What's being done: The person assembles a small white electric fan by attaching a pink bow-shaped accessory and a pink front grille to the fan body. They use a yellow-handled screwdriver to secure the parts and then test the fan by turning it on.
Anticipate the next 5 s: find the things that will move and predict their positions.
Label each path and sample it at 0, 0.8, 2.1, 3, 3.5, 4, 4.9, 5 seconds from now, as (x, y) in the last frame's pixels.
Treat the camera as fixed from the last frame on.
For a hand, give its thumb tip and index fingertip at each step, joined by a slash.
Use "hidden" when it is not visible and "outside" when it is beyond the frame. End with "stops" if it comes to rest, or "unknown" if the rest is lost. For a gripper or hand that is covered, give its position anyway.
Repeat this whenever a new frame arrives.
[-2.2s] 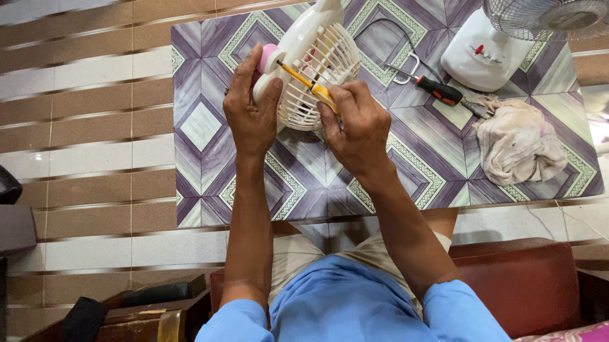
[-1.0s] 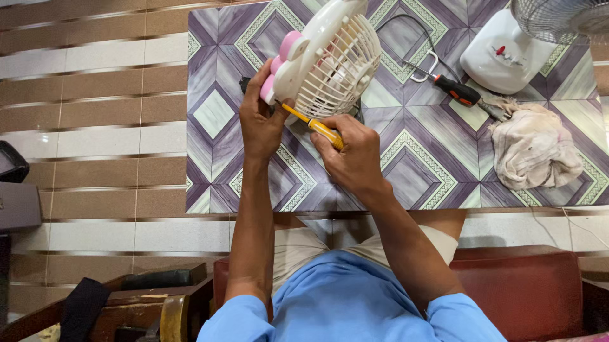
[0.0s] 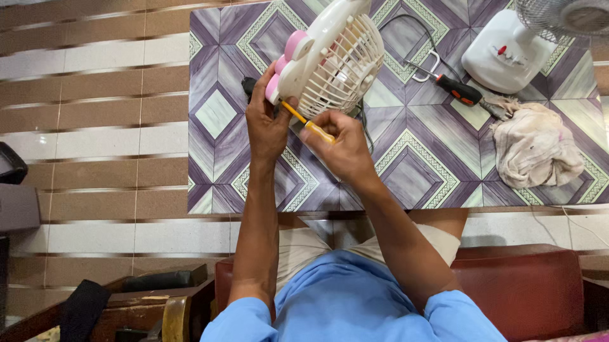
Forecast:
right hand: (305, 129)/(313, 129) (311, 119)/(318, 118) (303, 132)/(306, 133) (315, 123)/(321, 120) (312, 131)/(320, 125) (315, 123)/(317, 133) (319, 136)/(328, 125) (320, 133)/(326, 124)

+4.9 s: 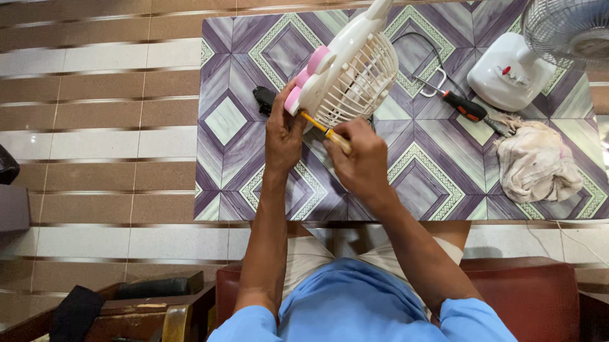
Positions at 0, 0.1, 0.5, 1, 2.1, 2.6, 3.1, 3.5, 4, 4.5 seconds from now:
right hand: (329, 145)/(339, 133) (330, 141)/(336, 133) (329, 140)/(337, 136) (326, 132)/(329, 133) (325, 138)/(327, 134) (324, 133)/(326, 131) (320, 139)/(323, 137) (324, 138)/(330, 131) (322, 134)/(321, 143) (322, 136)/(333, 132)

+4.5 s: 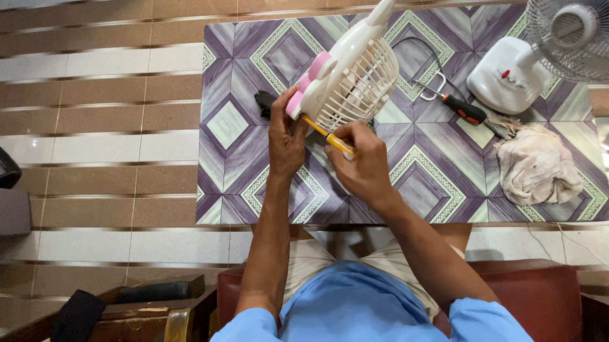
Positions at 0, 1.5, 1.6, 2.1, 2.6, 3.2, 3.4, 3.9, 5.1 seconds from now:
small white fan with pink bow: (351, 77) (301, 68) (301, 67) (302, 68) (302, 71) (290, 70) (292, 72) (300, 75) (304, 66)
yellow-handled screwdriver: (329, 138) (308, 149) (308, 148) (309, 154) (315, 156) (326, 161) (325, 161) (301, 126) (248, 91)
left hand: (308, 113)/(294, 87) (249, 83)/(243, 70) (249, 84)/(242, 70) (250, 85)/(243, 71) (247, 88)/(244, 73) (235, 88)/(232, 75) (236, 89)/(231, 75) (240, 84)/(235, 66) (241, 79)/(236, 64)
right hand: (324, 137)/(334, 134) (310, 148)/(310, 152) (310, 148)/(310, 152) (312, 153)/(311, 157) (318, 155)/(316, 162) (331, 160)/(329, 167) (330, 160)/(327, 167) (301, 135)/(304, 125) (256, 108)/(260, 90)

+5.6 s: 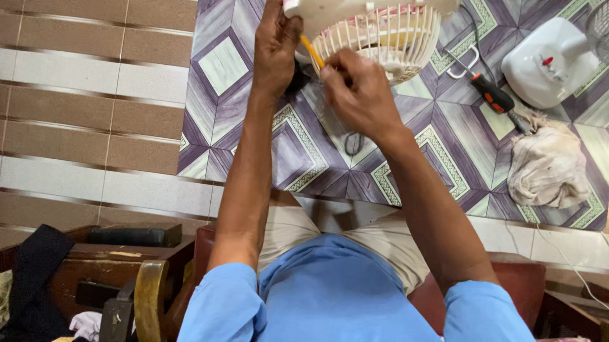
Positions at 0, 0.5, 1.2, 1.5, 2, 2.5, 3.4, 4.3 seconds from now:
small white fan with pink bow: (371, 30) (367, 44) (378, 35) (385, 31) stops
yellow-handled screwdriver: (321, 64) (366, 128) (489, 99) (443, 104) (450, 104) (431, 103) (427, 101) (421, 102)
black and orange screwdriver: (489, 90) (489, 90) (498, 97) (457, 94) (428, 105) (387, 98) stops
white wire hook: (464, 64) (464, 64) (464, 64) (471, 70) (440, 85) (403, 95) stops
gray metal pliers: (521, 123) (521, 123) (521, 123) (521, 123) (501, 119) (463, 115) stops
left hand: (300, 21)/outside (303, 63)/(291, 40) (334, 89)/(320, 65) (335, 89)/(330, 72) (336, 90)/(334, 73) (342, 93)/(333, 77) (361, 122)/(360, 111) (304, 92)/(297, 66)
right hand: (327, 70)/(329, 75) (368, 134)/(370, 129) (482, 100)/(491, 102) (437, 111)/(451, 109) (447, 104)/(452, 108) (422, 104)/(428, 110) (421, 109)/(432, 104) (415, 108)/(425, 106)

